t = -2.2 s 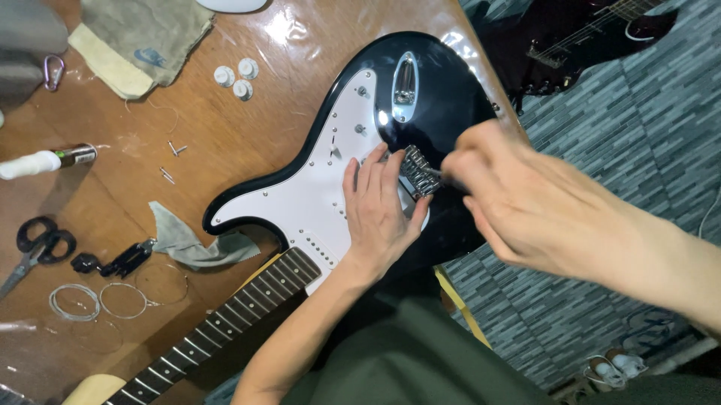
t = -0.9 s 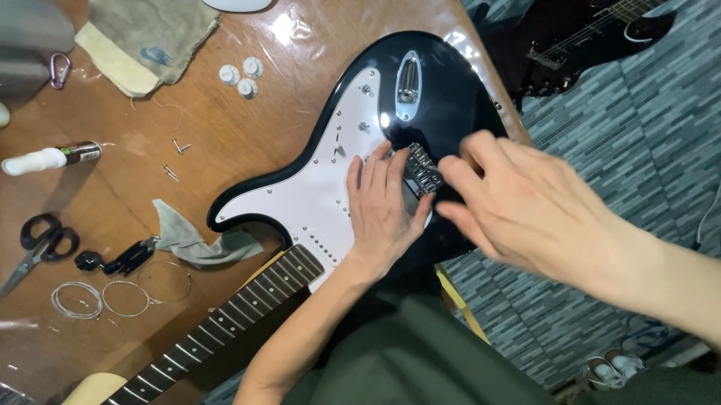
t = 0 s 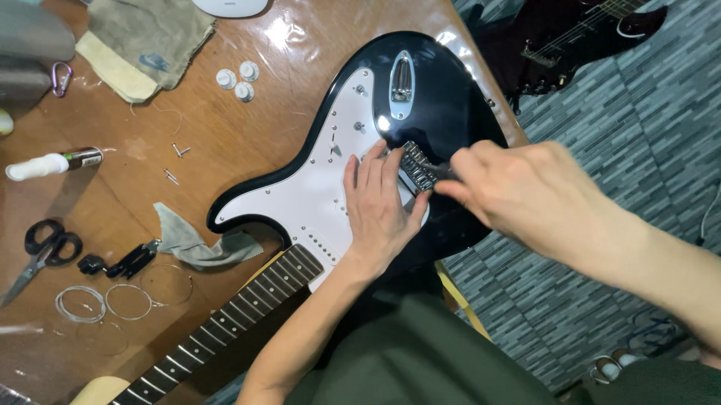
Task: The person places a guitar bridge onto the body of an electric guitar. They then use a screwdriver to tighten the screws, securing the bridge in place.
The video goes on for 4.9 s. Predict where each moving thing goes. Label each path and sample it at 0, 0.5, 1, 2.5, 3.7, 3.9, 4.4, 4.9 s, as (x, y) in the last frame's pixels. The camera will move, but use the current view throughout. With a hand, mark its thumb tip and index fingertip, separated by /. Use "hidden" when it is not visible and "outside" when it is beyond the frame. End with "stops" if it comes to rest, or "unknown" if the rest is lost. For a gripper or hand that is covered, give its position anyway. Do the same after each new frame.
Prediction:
black-handled screwdriver: (444, 172) (446, 172) (442, 175) (454, 167) (455, 167) (451, 165) (452, 174) (456, 181)
right hand: (441, 187)/(483, 186) (446, 188)/(486, 190) (473, 198)/(464, 192) (469, 204)/(467, 155) (439, 193)/(466, 159) (449, 185)/(455, 162) (455, 190)/(447, 159) (447, 182)/(460, 137)

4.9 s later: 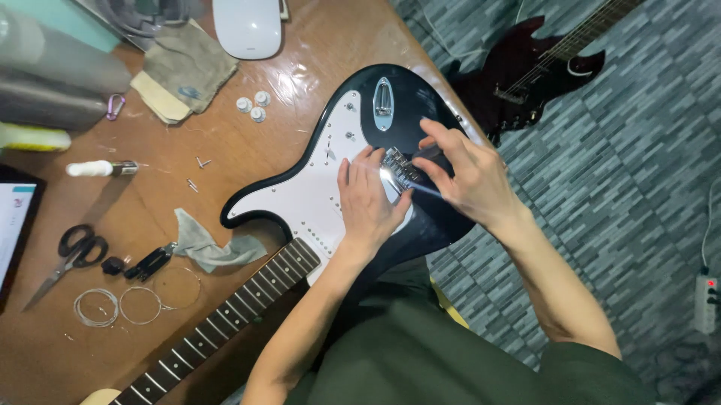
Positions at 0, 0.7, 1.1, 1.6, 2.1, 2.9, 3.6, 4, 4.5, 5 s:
black-handled screwdriver: (424, 159) (435, 161) (490, 193) (382, 243) (397, 246) (404, 242) (458, 226) (462, 229) (475, 213) (421, 161)
small silver screw: (193, 185) (193, 185) (193, 185) hidden hidden (203, 184) (377, 178) (383, 168) stops
left hand: (407, 191)/(382, 152) (407, 192)/(388, 157) (371, 207)/(353, 179) (192, 170)/(192, 168) (206, 155)/(195, 152) (194, 191)/(192, 186) (372, 186)/(378, 177) (379, 168)/(383, 163) (379, 167)/(376, 149) (380, 169)/(373, 150)
right hand: (418, 162)/(422, 122) (427, 163)/(428, 148) (503, 193)/(495, 183) (393, 238)/(380, 222) (409, 243)/(397, 226) (414, 238)/(403, 223) (471, 224)/(461, 209) (474, 228)/(465, 212) (484, 213)/(491, 200) (413, 161)/(425, 147)

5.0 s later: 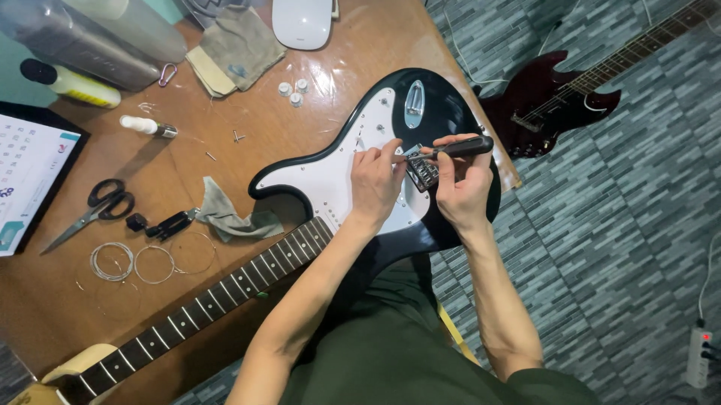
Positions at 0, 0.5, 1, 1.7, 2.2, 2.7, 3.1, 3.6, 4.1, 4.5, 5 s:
black-handled screwdriver: (447, 151) (444, 149) (445, 149) (435, 145) (432, 143) (431, 145) (430, 149) (427, 146) (431, 145) (431, 146) (427, 151)
left hand: (402, 163)/(400, 141) (400, 163)/(400, 141) (401, 163)/(399, 142) (403, 159)/(399, 143) (402, 163)/(400, 141) (407, 168)/(403, 140) (421, 195)/(401, 139) stops
right hand: (440, 150)/(453, 138) (438, 149)/(452, 136) (439, 149)/(452, 135) (427, 145)/(442, 136) (424, 153)/(426, 131) (421, 158)/(431, 135) (429, 158)/(431, 142) (424, 155)/(423, 134) (417, 148)/(449, 144) (425, 163)/(428, 124) (424, 162)/(427, 148)

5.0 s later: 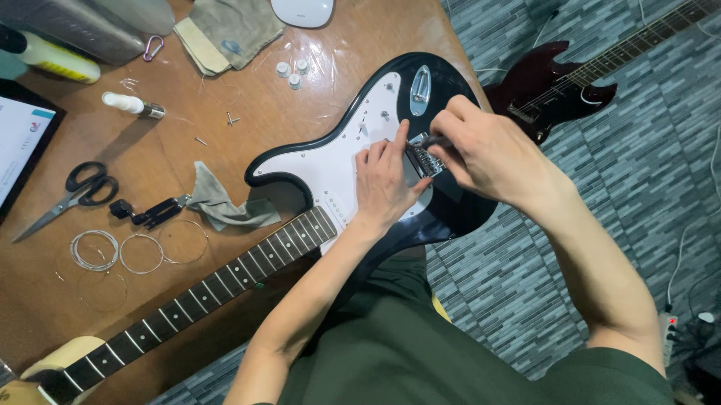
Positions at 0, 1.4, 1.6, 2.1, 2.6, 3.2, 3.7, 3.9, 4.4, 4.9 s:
black-handled screwdriver: (437, 139) (438, 141) (441, 136) (441, 133) (439, 129) (440, 133) (436, 122) (438, 119) (438, 120) (431, 132)
left hand: (426, 181)/(403, 121) (428, 186)/(406, 123) (426, 184)/(403, 121) (428, 182)/(403, 120) (427, 182)/(404, 120) (428, 183)/(404, 122) (413, 159)/(397, 122) (418, 150)/(422, 108) (440, 135)/(434, 116) (436, 148)/(442, 132)
right hand: (433, 151)/(437, 137) (438, 152)/(436, 131) (435, 144)/(457, 135) (436, 146)/(439, 116) (427, 135)/(450, 129) (437, 136)/(442, 128) (427, 138)/(434, 106) (431, 123)/(456, 115) (432, 133)/(432, 94) (436, 141)/(437, 129)

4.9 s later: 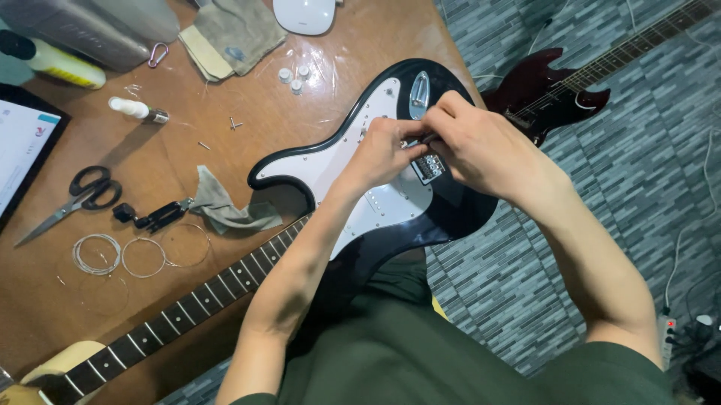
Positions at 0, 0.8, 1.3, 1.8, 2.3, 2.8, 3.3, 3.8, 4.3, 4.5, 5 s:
black-handled screwdriver: (430, 135) (440, 129) (432, 131) (434, 153) (420, 146) (432, 143) (439, 143) (439, 145) (431, 142) (432, 141) (438, 145)
left hand: (435, 151)/(440, 135) (441, 147)/(444, 128) (440, 151)/(435, 133) (418, 198)/(409, 173) (421, 200)/(407, 165) stops
right hand: (435, 143)/(435, 132) (438, 130)/(456, 126) (439, 139)/(449, 133) (455, 148)/(457, 148) (442, 148)/(440, 142) (453, 152)/(429, 129) (429, 153)/(452, 128) (437, 139)/(461, 148) (455, 139)/(450, 138) (425, 139)/(451, 132) (438, 140)/(465, 152)

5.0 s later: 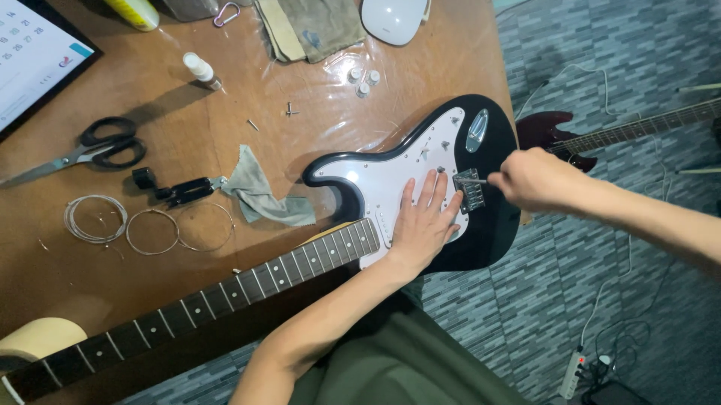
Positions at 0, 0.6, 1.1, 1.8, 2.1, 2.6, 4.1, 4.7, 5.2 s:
black-handled screwdriver: (491, 181) (490, 181) (490, 182) (492, 185) (491, 182) (489, 184) (487, 230) (495, 231) (496, 229)
right hand: (494, 177)/(515, 193) (489, 178)/(511, 196) (511, 193)/(511, 190) (506, 192)/(506, 190) (482, 193)/(501, 183) (517, 191)/(511, 193) (493, 241)/(487, 226) (502, 241)/(494, 229) (504, 240)/(494, 228)

